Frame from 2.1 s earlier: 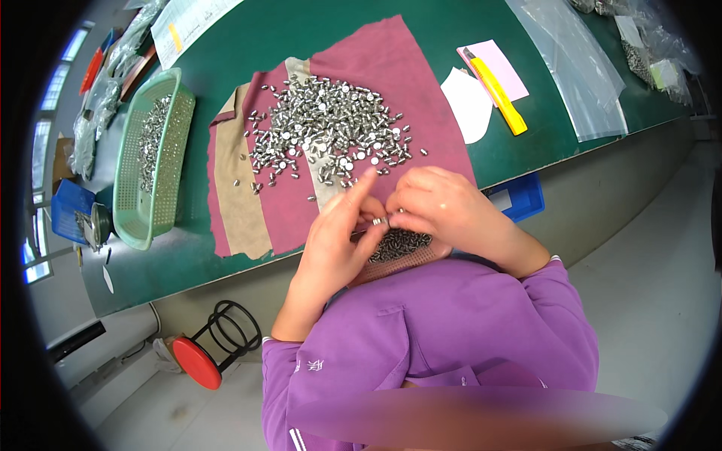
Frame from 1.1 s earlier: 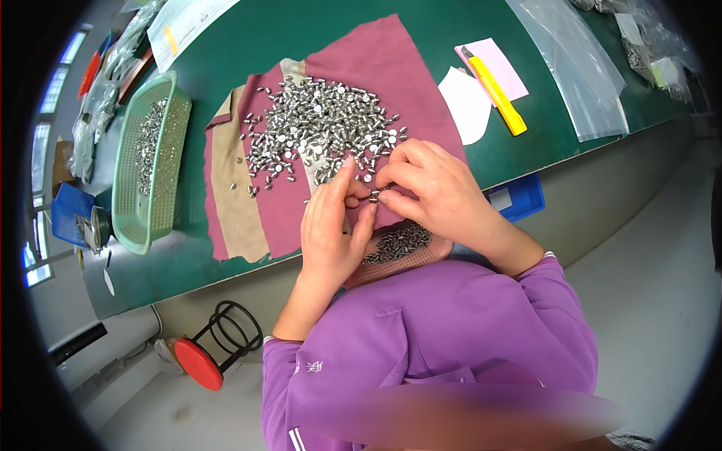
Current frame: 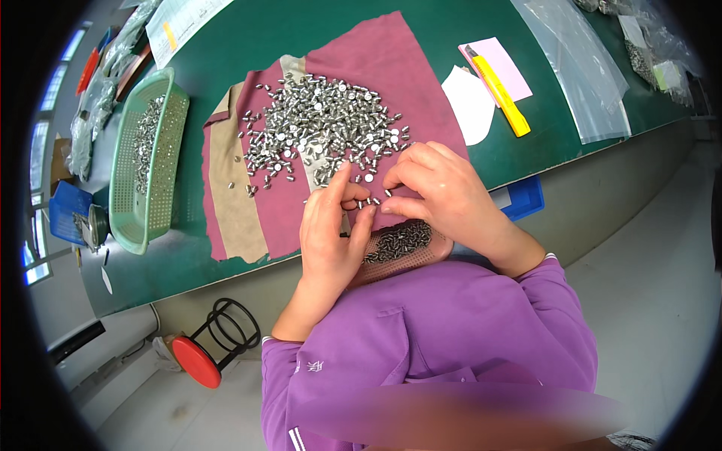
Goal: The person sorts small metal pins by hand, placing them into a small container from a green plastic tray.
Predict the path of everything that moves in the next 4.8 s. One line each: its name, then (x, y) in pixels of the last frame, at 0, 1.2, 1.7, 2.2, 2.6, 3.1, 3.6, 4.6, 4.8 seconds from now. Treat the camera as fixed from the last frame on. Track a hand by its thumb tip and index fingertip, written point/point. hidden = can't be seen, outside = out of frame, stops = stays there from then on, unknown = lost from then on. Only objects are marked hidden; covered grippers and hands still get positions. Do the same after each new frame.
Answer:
bunch of small metal pins: (371, 201) (376, 210) (371, 216) (359, 217) (367, 213) (369, 210) hidden hidden hidden
bunch of small metal pins: hidden hidden hidden hidden hidden hidden (351, 179) (364, 201) (364, 203)
left hand: (367, 208)/(346, 158) (368, 222)/(342, 164) (347, 224)/(331, 173) (355, 226)/(332, 167) (367, 222)/(348, 166) (366, 221)/(345, 167) (358, 202)/(328, 145) (358, 209)/(349, 160) (363, 208)/(353, 161)
right hand: (390, 204)/(393, 185) (386, 214)/(387, 198) (385, 221)/(385, 205) (374, 221)/(378, 209) (384, 226)/(381, 204) (387, 218)/(385, 199) (380, 195)/(372, 165) (383, 203)/(388, 186) (382, 205)/(384, 189)

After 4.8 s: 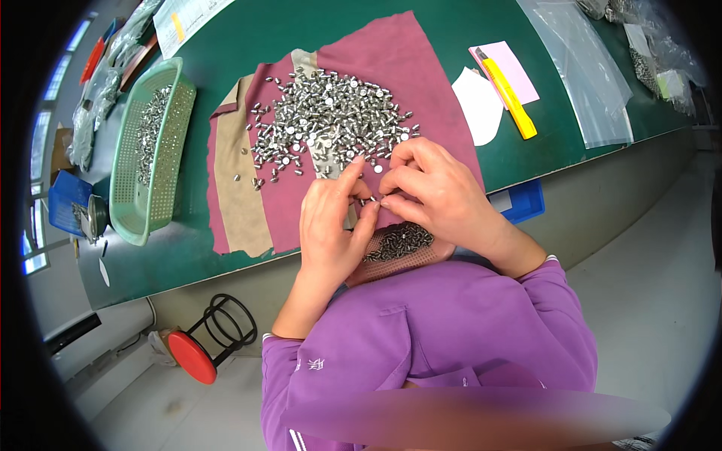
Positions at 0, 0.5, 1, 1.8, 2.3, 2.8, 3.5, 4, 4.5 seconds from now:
bunch of small metal pins: (371, 200) (376, 196) (375, 198) (372, 194) (376, 203) (376, 217) hidden hidden hidden
left hand: (369, 205)/(362, 157) (363, 208)/(351, 162) (356, 209)/(332, 158) (367, 207)/(341, 156) (369, 211)/(348, 157) (372, 222)/(360, 168) (374, 209)/(355, 151) (370, 209)/(360, 157) (366, 207)/(357, 156)
right hand: (389, 202)/(392, 186) (398, 194)/(396, 181) (398, 197)/(396, 186) (388, 195)/(387, 183) (389, 204)/(394, 193) (395, 216)/(395, 201) (395, 194)/(393, 174) (402, 202)/(398, 194) (385, 207)/(386, 195)

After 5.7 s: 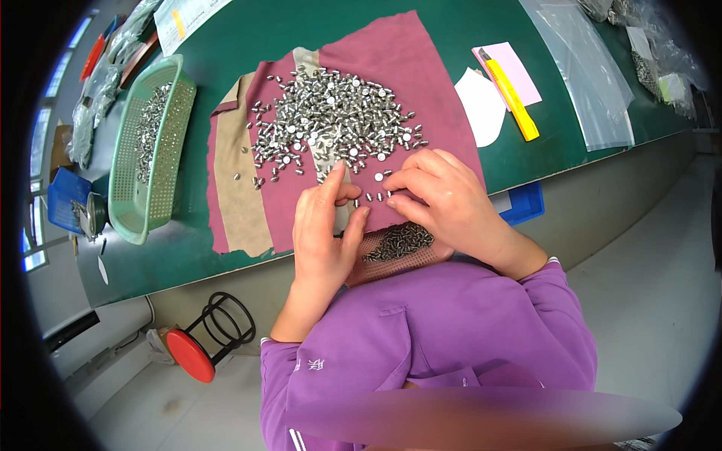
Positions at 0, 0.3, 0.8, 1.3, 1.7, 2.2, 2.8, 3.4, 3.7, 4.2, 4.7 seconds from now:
left hand: (363, 209)/(342, 157) (365, 209)/(340, 157) (365, 208)/(343, 156) (366, 211)/(350, 158) (364, 214)/(346, 158) (363, 213)/(348, 158) (371, 204)/(364, 179) (374, 205)/(363, 193) (367, 211)/(355, 195) (368, 216)/(353, 190) (375, 205)/(365, 167)
right hand: (395, 203)/(397, 187) (393, 203)/(393, 185) (384, 204)/(388, 195) (390, 210)/(393, 197) (390, 209)/(390, 191) (400, 193)/(397, 158) (394, 195)/(395, 179) (398, 200)/(399, 184) (391, 202)/(391, 187) (396, 200)/(400, 183) (396, 200)/(398, 187)

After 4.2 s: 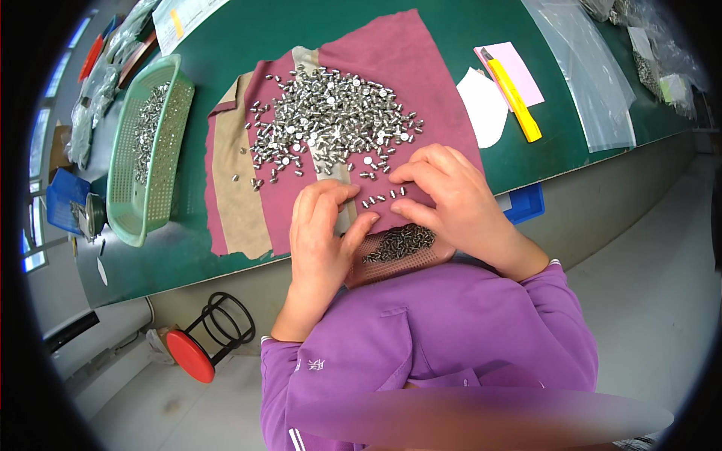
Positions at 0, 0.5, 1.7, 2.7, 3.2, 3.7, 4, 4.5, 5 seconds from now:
bunch of small metal pins: (381, 197) (379, 198) (380, 204) (381, 208) (374, 208) (377, 206) (382, 222) hidden hidden
left hand: (368, 217)/(353, 191) (375, 207)/(365, 168) (370, 217)/(348, 157) (370, 220)/(344, 162) (370, 217)/(352, 159) (371, 215)/(350, 158) (380, 232)/(372, 171) (373, 199)/(350, 135) (374, 206)/(357, 150)
right hand: (396, 202)/(401, 184) (396, 202)/(398, 188) (391, 209)/(389, 196) (399, 216)/(398, 188) (390, 218)/(390, 199) (396, 212)/(389, 184) (401, 229)/(394, 211) (388, 189)/(384, 166) (394, 196)/(391, 184)

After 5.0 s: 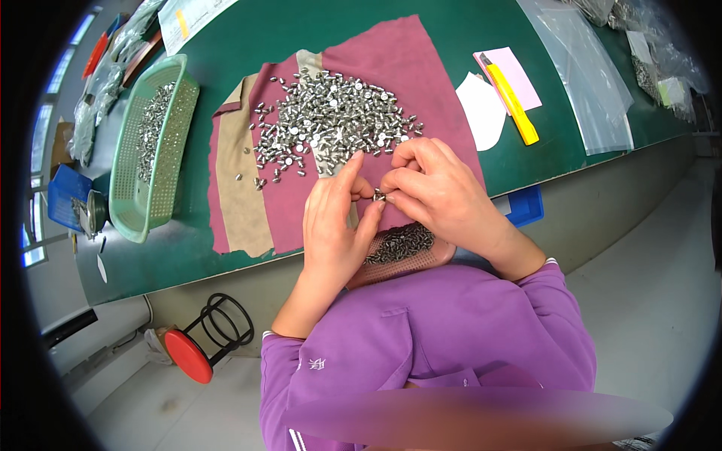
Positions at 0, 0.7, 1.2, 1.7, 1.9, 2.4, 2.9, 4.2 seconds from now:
left hand: (374, 207)/(359, 152) (366, 210)/(355, 153) (364, 209)/(352, 153) (360, 217)/(336, 159) (367, 214)/(340, 158) (371, 209)/(352, 153) (363, 210)/(345, 153) (365, 218)/(344, 156)
right hand: (394, 197)/(391, 186) (393, 209)/(393, 197) (389, 212)/(393, 200) (396, 202)/(398, 188) (394, 199)/(392, 189) (392, 200)/(394, 188) (386, 203)/(386, 190) (387, 208)/(385, 196)

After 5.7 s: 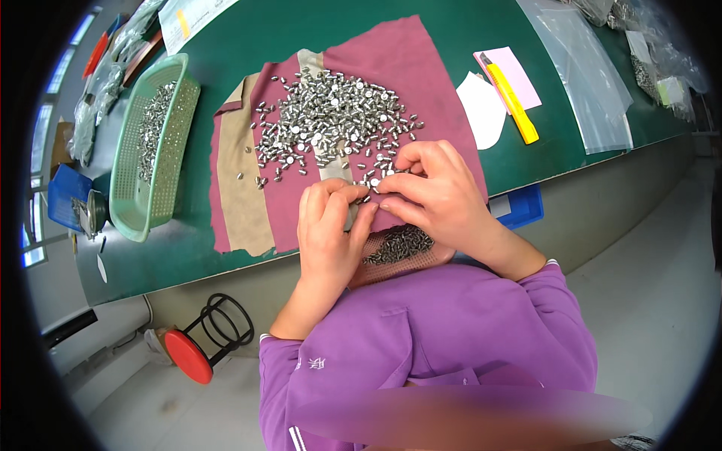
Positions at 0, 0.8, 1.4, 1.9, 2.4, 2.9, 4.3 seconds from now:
bunch of small metal pins: (371, 194) (365, 200) (368, 201) (369, 203) (370, 206) (367, 211) hidden
left hand: (365, 207)/(360, 188) (363, 211)/(356, 194) (362, 215)/(355, 190) (358, 216)/(342, 168) (363, 214)/(344, 164) (366, 220)/(345, 160) (355, 215)/(336, 160)
right hand: (389, 205)/(390, 187) (385, 209)/(378, 194) (384, 206)/(383, 191) (387, 207)/(387, 192) (385, 208)/(387, 200) (388, 213)/(387, 201) (387, 199)/(386, 190)

